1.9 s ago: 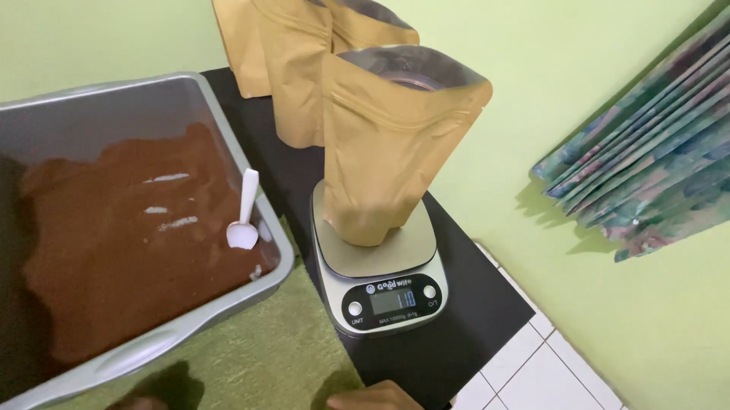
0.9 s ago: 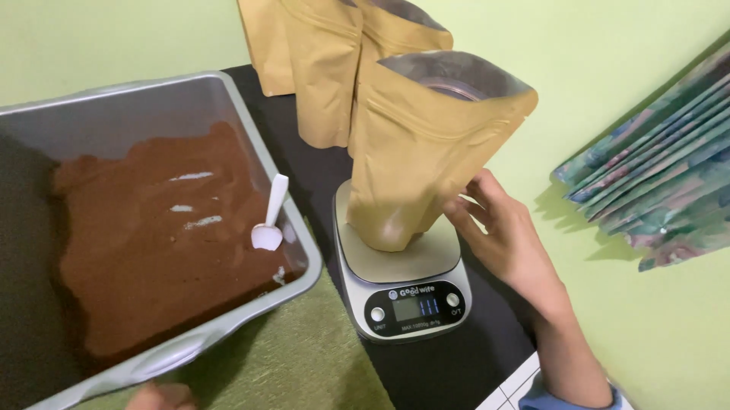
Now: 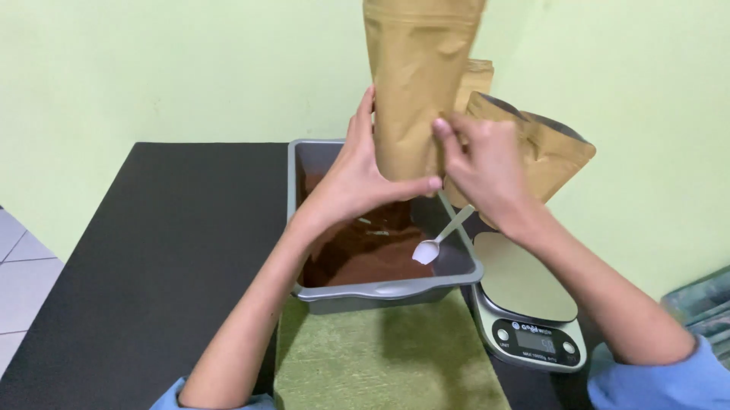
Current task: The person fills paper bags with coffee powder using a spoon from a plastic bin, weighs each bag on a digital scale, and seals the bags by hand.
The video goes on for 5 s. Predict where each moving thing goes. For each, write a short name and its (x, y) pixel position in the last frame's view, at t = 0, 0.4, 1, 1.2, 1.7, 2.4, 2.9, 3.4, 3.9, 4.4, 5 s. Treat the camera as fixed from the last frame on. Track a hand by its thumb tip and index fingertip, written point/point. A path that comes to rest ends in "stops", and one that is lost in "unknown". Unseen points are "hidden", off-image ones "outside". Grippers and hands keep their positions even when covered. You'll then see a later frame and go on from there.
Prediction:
brown paper zip pouch: (416, 80) (360, 98) (329, 109) (324, 106) (329, 107) (315, 103) (355, 131) (359, 136) (327, 110) (327, 111) (317, 109)
white plastic spoon: (444, 235) (444, 235) (422, 204) (409, 201) (355, 215) (386, 193) (468, 81) (397, 83) (418, 209) (342, 219) (377, 204)
left hand: (434, 177)/(359, 83) (389, 140)/(324, 69) (358, 138)/(298, 89) (356, 135)/(299, 89) (358, 137)/(304, 93) (347, 131)/(287, 91) (369, 162)/(332, 109) (369, 167)/(339, 112) (355, 137)/(297, 90) (353, 140)/(297, 92) (348, 134)/(287, 91)
right hand: (444, 123)/(447, 150) (389, 137)/(391, 144) (440, 215)/(432, 203) (424, 207)/(419, 201) (366, 211)/(369, 216) (413, 185)/(408, 191) (497, 86)/(489, 94) (426, 78)/(402, 84) (442, 214)/(444, 209) (353, 212)/(357, 219) (402, 196)/(398, 202)

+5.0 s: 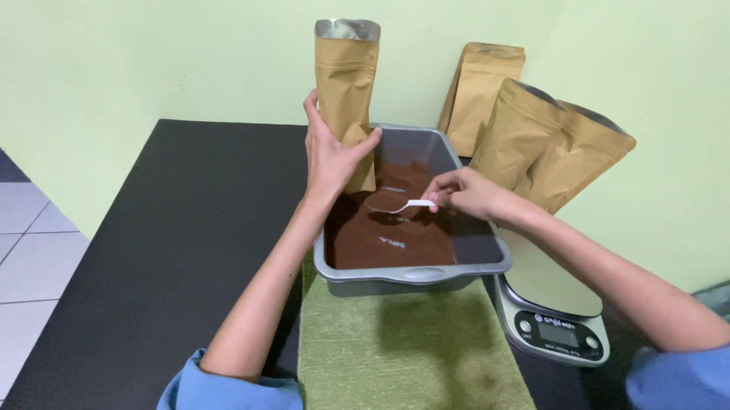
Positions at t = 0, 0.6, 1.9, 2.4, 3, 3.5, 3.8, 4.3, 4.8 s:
brown paper zip pouch: (347, 105) (389, 130) (345, 98) (345, 99) (372, 126) (376, 129) (365, 120) (359, 102) (507, 234)
white plastic spoon: (405, 205) (498, 70) (420, 194) (389, 199) (474, 63) (456, 40) (466, 212) (523, 246) (523, 246)
left hand: (380, 133)/(318, 86) (401, 164)/(368, 104) (380, 125)/(318, 83) (377, 125)/(319, 83) (392, 154)/(350, 102) (393, 159)/(353, 105) (391, 149)/(342, 99) (395, 122)/(336, 82) (523, 301)/(446, 183)
right hand: (431, 198)/(426, 203) (532, 75)/(531, 83) (441, 196)/(443, 199) (407, 192)/(408, 205) (503, 74)/(500, 92) (505, 48)/(493, 48) (485, 203)/(486, 202) (520, 225)/(492, 193) (515, 274)/(545, 299)

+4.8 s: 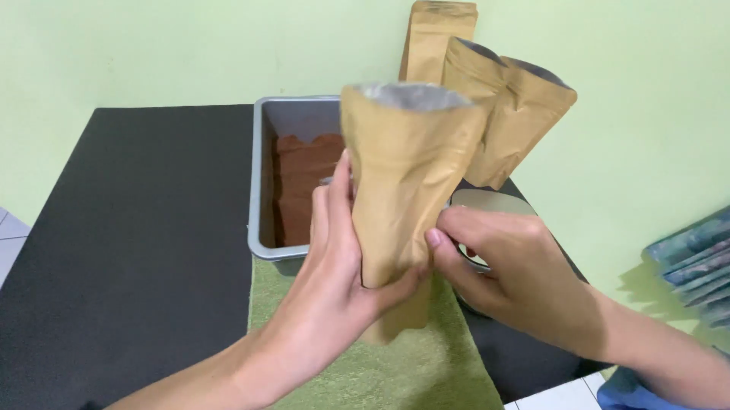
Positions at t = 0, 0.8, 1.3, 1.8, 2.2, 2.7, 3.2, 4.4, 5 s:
brown paper zip pouch: (401, 199) (409, 276) (585, 187) (554, 158) (554, 158) (554, 158) (554, 158) (593, 166) (507, 214)
left hand: (428, 267)/(350, 150) (355, 305)/(364, 292) (338, 327)/(341, 321) (331, 324)/(328, 324) (329, 323)/(327, 317) (322, 326)/(319, 316) (321, 324)/(319, 315) (339, 288)/(317, 304) (406, 326)/(380, 197)
right hand: (428, 239)/(461, 262) (444, 302)/(430, 296) (598, 222)/(595, 250) (533, 257)/(552, 229) (389, 356)/(373, 326) (394, 353)/(380, 337) (404, 363)/(378, 328) (618, 181)/(618, 179) unknown

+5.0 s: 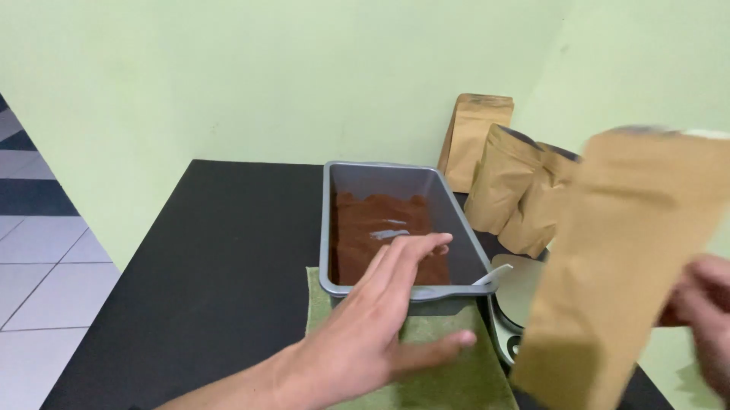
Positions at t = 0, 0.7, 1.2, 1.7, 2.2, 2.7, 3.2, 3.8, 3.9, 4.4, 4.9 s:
brown paper zip pouch: (558, 279) (435, 325) (423, 326) (427, 332) (422, 333) (423, 335) (423, 335) (427, 339) (427, 339) (427, 341) (436, 345)
left hand: (469, 342)/(450, 241) (426, 372)/(415, 270) (436, 324)/(436, 298) (417, 304)/(395, 329) (409, 300)/(401, 311) (391, 295)/(393, 306) (412, 307)/(414, 307) (420, 312)/(423, 307) (419, 315)/(421, 309) (424, 321)/(421, 312) (432, 308)/(440, 318)

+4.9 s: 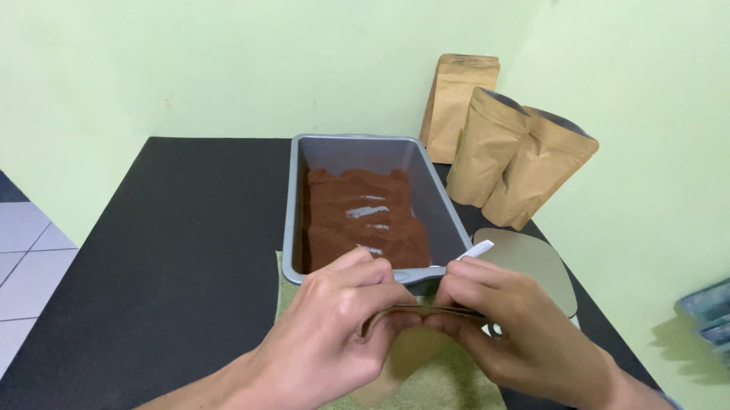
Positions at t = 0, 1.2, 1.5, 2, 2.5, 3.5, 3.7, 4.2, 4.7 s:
brown paper zip pouch: (407, 344) (396, 339) (393, 350) (400, 348) (156, 230) (199, 167) stops
white plastic spoon: (473, 252) (473, 252) (473, 252) (473, 252) (473, 252) (473, 252) (473, 252) (473, 252) (395, 254)
brown paper zip pouch: (540, 169) (540, 169) (540, 169) (540, 169) (540, 169) (468, 139) (446, 130) (356, 119) (324, 116)
left hand: (401, 305)/(410, 316) (379, 314)/(371, 304) (385, 311)/(376, 317) (396, 320)/(390, 321) (105, 184)/(116, 184) (445, 189)/(400, 26) (475, 206)/(391, 54) (402, 168)/(315, 69) (366, 138)/(278, 76)
right hand: (435, 312)/(452, 326) (433, 320)/(436, 304) (407, 316)/(422, 321) (427, 310)/(439, 322) (585, 122)/(578, 108) unknown

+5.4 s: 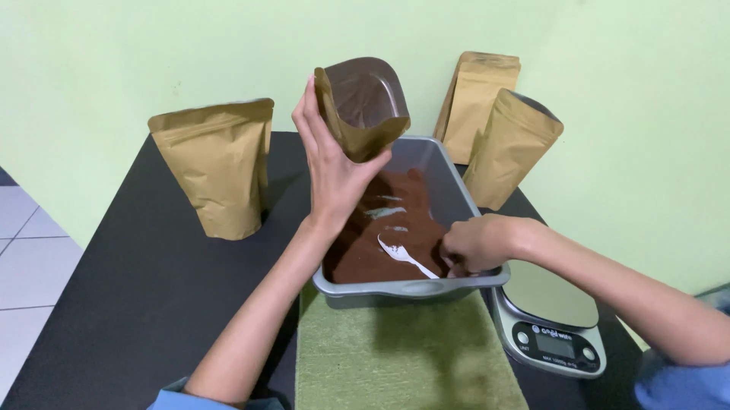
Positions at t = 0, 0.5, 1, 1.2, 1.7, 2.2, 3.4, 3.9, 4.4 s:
white plastic spoon: (411, 261) (411, 261) (415, 267) (416, 268) (409, 248) (414, 235) (371, 209) (405, 269) (416, 219)
left hand: (391, 144)/(310, 80) (388, 144)/(313, 83) (388, 146)/(312, 85) (387, 145)/(311, 84) (387, 146)/(308, 85) (387, 146)/(310, 83) (391, 147)/(295, 79) (386, 152)/(315, 78) (381, 146)/(301, 82)
right hand: (457, 267)/(460, 272) (423, 264)/(435, 258) (430, 276)/(438, 274) (427, 281)/(435, 273) (440, 252)/(441, 253) (430, 229)/(438, 232) (379, 211)/(362, 209) (424, 257)/(419, 263) (445, 214)/(439, 217)

